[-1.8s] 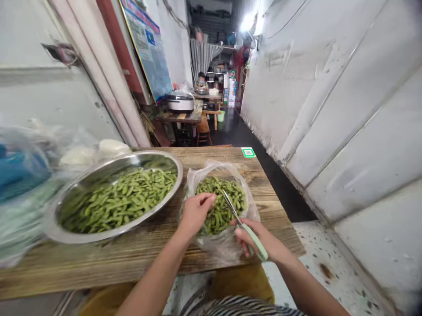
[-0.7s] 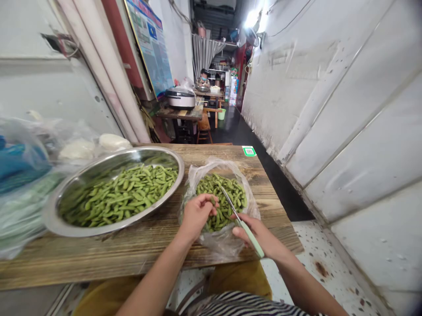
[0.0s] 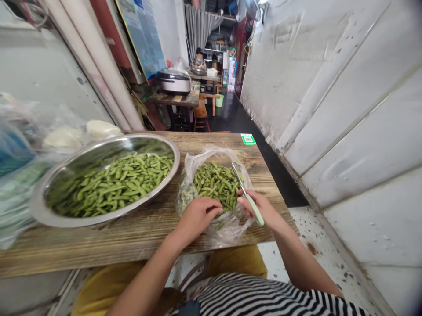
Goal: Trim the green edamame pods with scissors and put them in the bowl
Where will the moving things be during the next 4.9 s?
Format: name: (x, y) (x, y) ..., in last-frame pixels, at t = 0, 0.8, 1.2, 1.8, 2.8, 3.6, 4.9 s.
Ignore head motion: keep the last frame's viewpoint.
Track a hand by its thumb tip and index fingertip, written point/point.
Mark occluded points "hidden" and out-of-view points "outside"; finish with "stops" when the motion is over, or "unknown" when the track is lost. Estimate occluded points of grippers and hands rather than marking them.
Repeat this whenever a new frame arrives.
scissors with pale green handles: (247, 195) (240, 214) (235, 219) (236, 220) (228, 222) (239, 209) (235, 214)
green edamame pod: (214, 204) (216, 218) (212, 211) (213, 209) (206, 203) (159, 182) hidden
left hand: (221, 208)/(225, 210) (219, 219)/(220, 219) (216, 209)/(215, 209) (217, 208)/(215, 207) (209, 201)/(201, 205) (168, 181)/(162, 175) (220, 192)/(218, 197)
right hand: (237, 199)/(236, 197) (232, 225)/(230, 213) (228, 232)/(226, 220) (229, 237)/(224, 220) (217, 235)/(217, 224) (229, 214)/(228, 210) (226, 222)/(227, 219)

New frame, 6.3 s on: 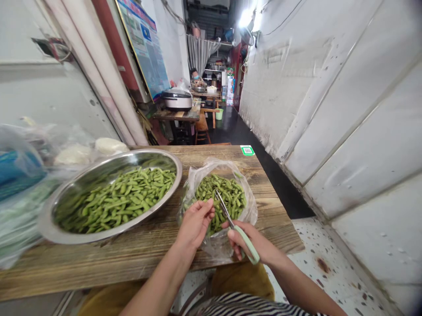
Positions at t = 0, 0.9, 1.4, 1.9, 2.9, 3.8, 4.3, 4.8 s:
scissors with pale green handles: (235, 227) (247, 218) (238, 226) (242, 222) (242, 218) (231, 224) (238, 214) (243, 216)
green edamame pod: hidden hidden (221, 206) (212, 204) (200, 196) (213, 206) (170, 189) hidden
left hand: (215, 201)/(209, 206) (226, 211)/(226, 213) (222, 208)/(225, 210) (217, 203)/(215, 201) (203, 194)/(198, 194) (215, 204)/(211, 205) (171, 188)/(167, 186) (212, 204)/(217, 206)
right hand: (227, 232)/(223, 230) (239, 222)/(237, 219) (230, 236)/(229, 225) (233, 227)/(231, 222) (233, 222)/(231, 218) (221, 237)/(219, 228) (228, 222)/(228, 218) (234, 221)/(233, 218)

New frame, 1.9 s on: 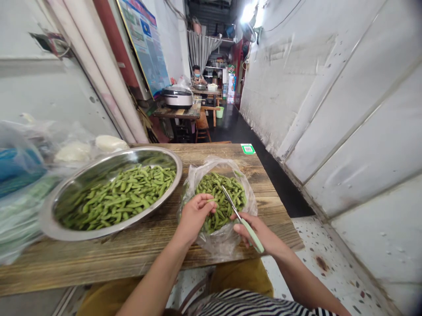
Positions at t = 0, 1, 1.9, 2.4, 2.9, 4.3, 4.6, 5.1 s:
scissors with pale green handles: (241, 220) (242, 217) (231, 223) (238, 213) (243, 215) (235, 220) stops
green edamame pod: (212, 203) (200, 194) (213, 204) (170, 187) hidden hidden hidden hidden
left hand: (217, 202)/(214, 199) (203, 193)/(198, 193) (214, 202)/(211, 203) (171, 186)/(167, 184) (212, 202)/(217, 204) (219, 203)/(218, 205) (219, 204)/(218, 208) (209, 193)/(206, 196)
right hand: (233, 225)/(230, 221) (233, 221)/(231, 217) (220, 235)/(219, 227) (228, 221)/(228, 216) (234, 220)/(233, 216) (225, 231)/(225, 225) (226, 232)/(230, 229) (229, 226)/(224, 224)

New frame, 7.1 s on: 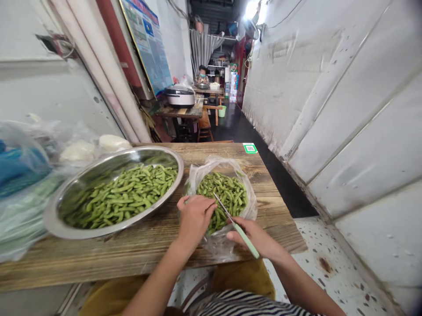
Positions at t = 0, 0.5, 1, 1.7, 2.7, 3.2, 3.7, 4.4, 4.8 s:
scissors with pale green handles: (235, 225) (237, 220) (235, 224) (241, 216) (236, 224) (237, 222) (235, 224) (243, 216) (241, 219)
green edamame pod: hidden hidden hidden hidden (216, 204) (207, 197) (212, 203) hidden hidden
left hand: (215, 204)/(218, 204) (211, 199)/(212, 196) (216, 202)/(216, 199) (168, 185)/(157, 169) (218, 205)/(217, 203) (209, 197)/(210, 195) (215, 201)/(216, 204) (187, 190)/(179, 178) (218, 213)/(218, 216)
right hand: (226, 236)/(227, 229) (229, 227)/(228, 224) (227, 230)/(224, 226) (231, 221)/(230, 218) (227, 231)/(227, 231) (228, 229)/(227, 224) (226, 233)/(223, 226) (233, 219)/(233, 215) (232, 224)/(233, 221)

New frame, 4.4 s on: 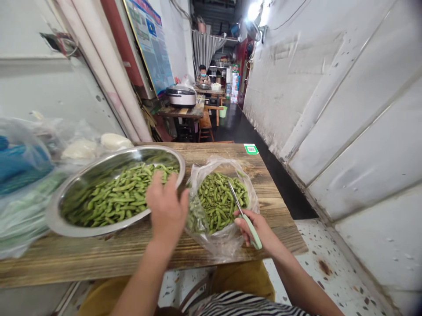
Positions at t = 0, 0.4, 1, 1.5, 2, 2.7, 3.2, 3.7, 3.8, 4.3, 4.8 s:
scissors with pale green handles: (244, 216) (242, 219) (239, 225) (241, 218) (238, 224) (245, 216) (244, 219) (236, 226) stops
green edamame pod: hidden hidden hidden hidden hidden hidden hidden (218, 204) (218, 205) (210, 200) (214, 202)
left hand: (189, 190)/(181, 177) (219, 213)/(219, 216) (217, 207)/(220, 207) (217, 202)/(217, 202) (213, 198)/(207, 199) (180, 187)/(177, 177) (219, 212)/(221, 214) (218, 205)/(218, 206) (218, 205)/(219, 206) (214, 198)/(212, 198) (218, 200)/(213, 203)
right hand: (234, 219)/(234, 216) (232, 224)/(233, 221) (231, 236)/(228, 229) (233, 223)/(232, 221) (230, 231)/(225, 224) (236, 218)/(234, 215) (237, 223)/(235, 220) (228, 235)/(228, 232) (227, 235)/(228, 231) (229, 230)/(226, 224) (226, 234)/(226, 229)

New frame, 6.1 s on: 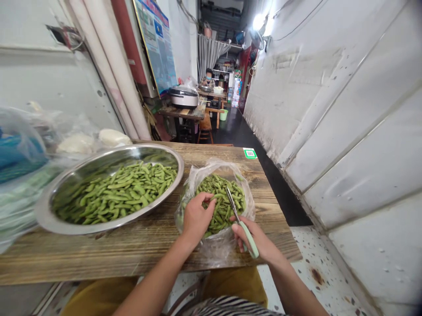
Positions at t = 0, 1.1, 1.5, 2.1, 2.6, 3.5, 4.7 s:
scissors with pale green handles: (241, 223) (233, 228) (234, 225) (233, 228) (235, 229) (240, 224) (234, 228)
left hand: (213, 200)/(215, 198) (214, 201)/(212, 197) (211, 199)/(212, 195) (212, 204)/(213, 203) (215, 208)/(218, 206) (216, 203)/(216, 203) (214, 200)/(206, 204)
right hand: (232, 225)/(229, 222) (223, 236)/(223, 232) (224, 234)/(224, 224) (223, 235)/(222, 230) (224, 235)/(226, 235) (232, 232)/(231, 227) (224, 236)/(223, 232)

